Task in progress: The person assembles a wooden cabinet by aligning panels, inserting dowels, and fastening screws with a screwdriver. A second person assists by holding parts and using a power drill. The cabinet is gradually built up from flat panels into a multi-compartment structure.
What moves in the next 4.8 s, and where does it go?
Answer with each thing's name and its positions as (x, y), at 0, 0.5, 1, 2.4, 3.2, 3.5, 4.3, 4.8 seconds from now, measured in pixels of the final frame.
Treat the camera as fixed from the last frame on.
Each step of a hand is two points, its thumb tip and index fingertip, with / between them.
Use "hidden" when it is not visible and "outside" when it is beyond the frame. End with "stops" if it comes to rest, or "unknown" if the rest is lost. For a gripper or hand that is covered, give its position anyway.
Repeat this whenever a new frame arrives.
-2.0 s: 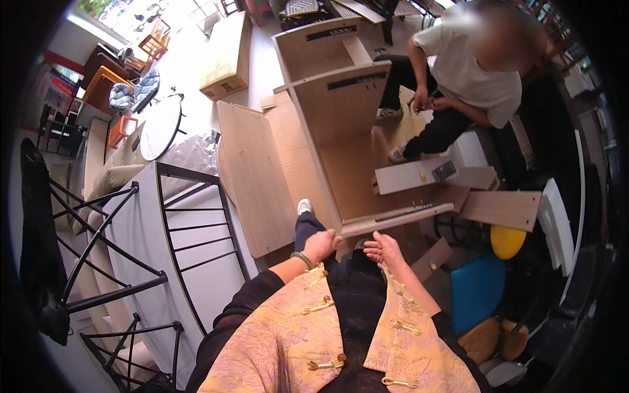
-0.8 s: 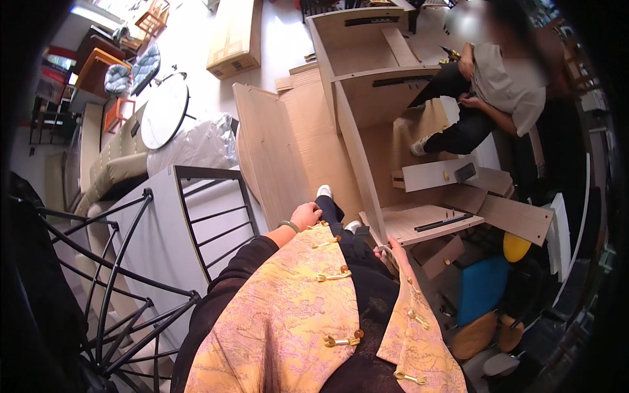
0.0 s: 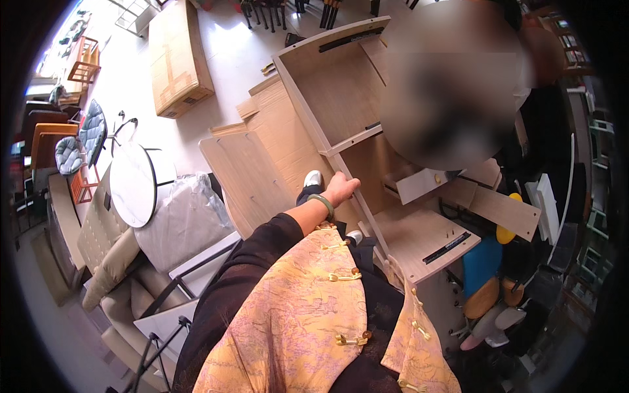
left hand: (358, 182)/(353, 184) (336, 157)/(331, 165) (319, 150)/(318, 160) (422, 124)/(432, 128) (419, 189)/(423, 190) (426, 191)/(418, 175) (406, 199)/(407, 193) (399, 228)/(400, 228)
right hand: (401, 279)/(400, 283) (401, 279)/(403, 286) (401, 277)/(400, 284) (395, 276)/(395, 275) (405, 269)/(401, 273) (424, 255)/(420, 255) (430, 248)/(427, 246) (428, 252)/(424, 253)

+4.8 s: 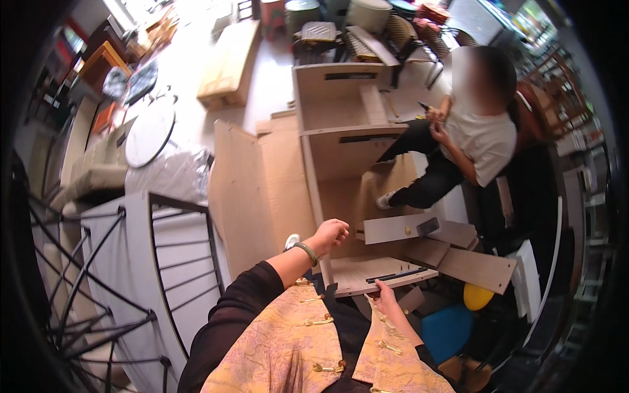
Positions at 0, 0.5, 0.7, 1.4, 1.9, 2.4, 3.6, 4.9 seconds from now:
wooden end panel with black drawer slide: (378, 274) (397, 276) (390, 272) (377, 252) (375, 274) (385, 278) stops
left hand: (345, 226)/(346, 227) (336, 235)/(330, 237) (336, 237)/(327, 239) (338, 241)/(328, 242) (327, 235)/(314, 238) (331, 283)/(316, 284) (324, 278)/(309, 282) (330, 282)/(314, 283)
right hand: (377, 280)/(373, 281) (382, 294)/(382, 298) (368, 296)/(371, 302) (357, 250)/(358, 258) (396, 276)/(393, 284) (395, 274)/(393, 281) (379, 289)/(371, 292) (384, 283)/(378, 286)

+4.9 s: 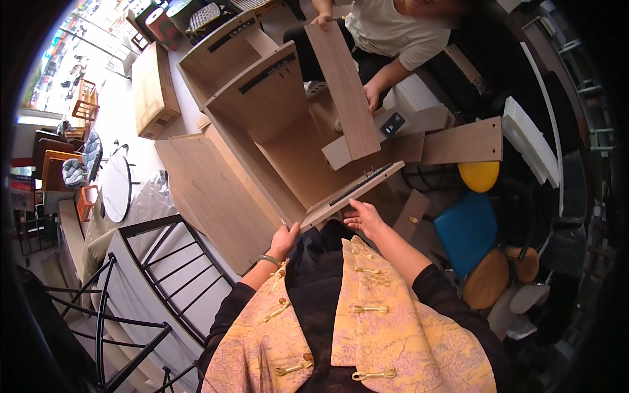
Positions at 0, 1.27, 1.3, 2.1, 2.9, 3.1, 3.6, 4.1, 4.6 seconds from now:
right hand: (351, 200)/(350, 206) (385, 171)/(386, 176) (385, 172)/(386, 176) (380, 180)/(382, 182) (381, 182)/(382, 182) (381, 180)/(383, 182) (382, 185)/(384, 186) (380, 185)/(382, 185) (375, 174)/(377, 174)

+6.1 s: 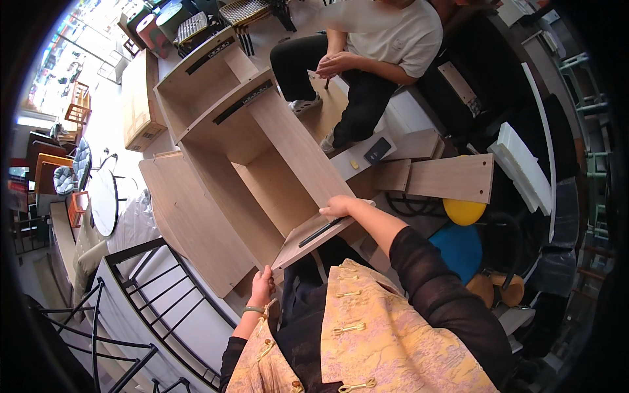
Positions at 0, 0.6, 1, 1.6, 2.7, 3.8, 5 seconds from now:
wooden end panel with black drawer slide: (314, 236) (320, 235) (316, 237) (317, 235) (272, 254) (310, 229) (308, 231)
small metal cam lock: hidden hidden hidden hidden (239, 280) (201, 223) hidden
left hand: (269, 265)/(269, 274) (269, 263)/(265, 267) (267, 264)/(266, 268) (271, 265)/(271, 267) (235, 280)/(242, 273) (200, 212)/(204, 209) (134, 110)/(130, 115)
right hand: (321, 211)/(331, 209) (359, 207)/(366, 205) (348, 210)/(348, 211) (353, 202)/(351, 208) (245, 279)/(242, 268) (280, 271)/(286, 266) (170, 116)/(178, 125)

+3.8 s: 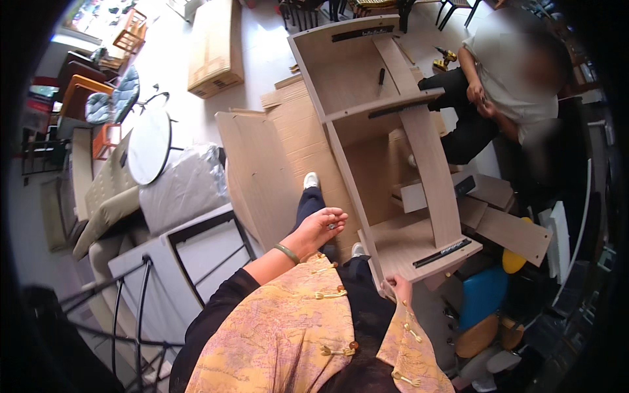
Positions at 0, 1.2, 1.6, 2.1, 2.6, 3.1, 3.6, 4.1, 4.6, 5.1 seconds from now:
green-handled screwdriver: hidden (335, 60) (335, 60) (335, 60) (338, 62) (310, 51) outside (290, 26) (279, 98) (314, 227)
small metal cam lock: (332, 226) hidden hidden hidden hidden hidden hidden hidden hidden (346, 199)
left hand: (335, 213)/(340, 211) (238, 50)/(232, 55) (257, 19)/(254, 21) (271, 54)/(266, 54) (277, 50)/(271, 48) (271, 53)/(268, 54) outside/(274, 4) (296, 19)/(300, 23) (313, 71)/(306, 78) (351, 199)/(349, 205)
right hand: (383, 283)/(388, 279) (307, 80)/(317, 96) (288, 24)/(296, 29) (329, 67)/(334, 72) (336, 68)/(338, 75) (308, 60)/(306, 64) (257, 5)/(261, 10) (286, 34)/(284, 41) (270, 99)/(271, 109) (293, 208)/(304, 217)

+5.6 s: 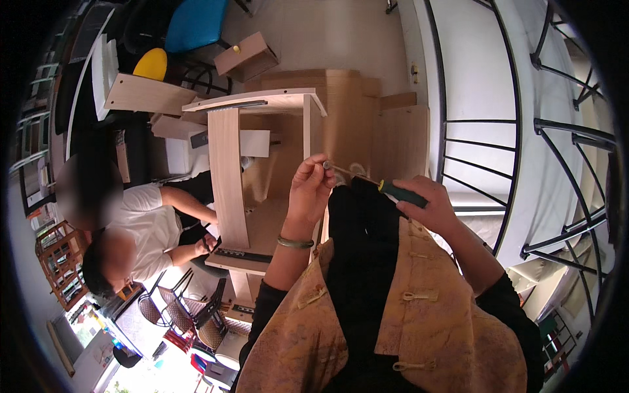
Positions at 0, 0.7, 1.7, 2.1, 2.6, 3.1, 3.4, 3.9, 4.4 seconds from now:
wooden end panel with black drawer slide: (258, 101) (258, 101) (258, 101) (258, 101) (266, 102) (285, 100) (287, 101) (283, 101) (281, 105)
green-handled screwdriver: (381, 186) (374, 148) (353, 108) (350, 109) (350, 108) (349, 107) (349, 106) (347, 113) (347, 116)
small metal cam lock: (326, 165) (330, 136) (309, 116) (313, 108) (313, 108) (312, 107) (313, 106) (310, 110) (308, 112)
left hand: (319, 165)/(323, 157) (325, 137)/(331, 133) (310, 116)/(314, 112) (305, 122)/(301, 115) (279, 100)/(294, 94) (276, 103)/(294, 97) (279, 103)/(296, 97) (277, 99)/(289, 96) (271, 102)/(282, 100)
right hand: (401, 206)/(397, 183) (390, 176)/(388, 156) (367, 122)/(360, 118) (364, 128)/(362, 114) (364, 124)/(363, 112) (359, 116)/(362, 124) (357, 125)/(361, 114) (353, 123)/(358, 131) (349, 132)/(355, 129)

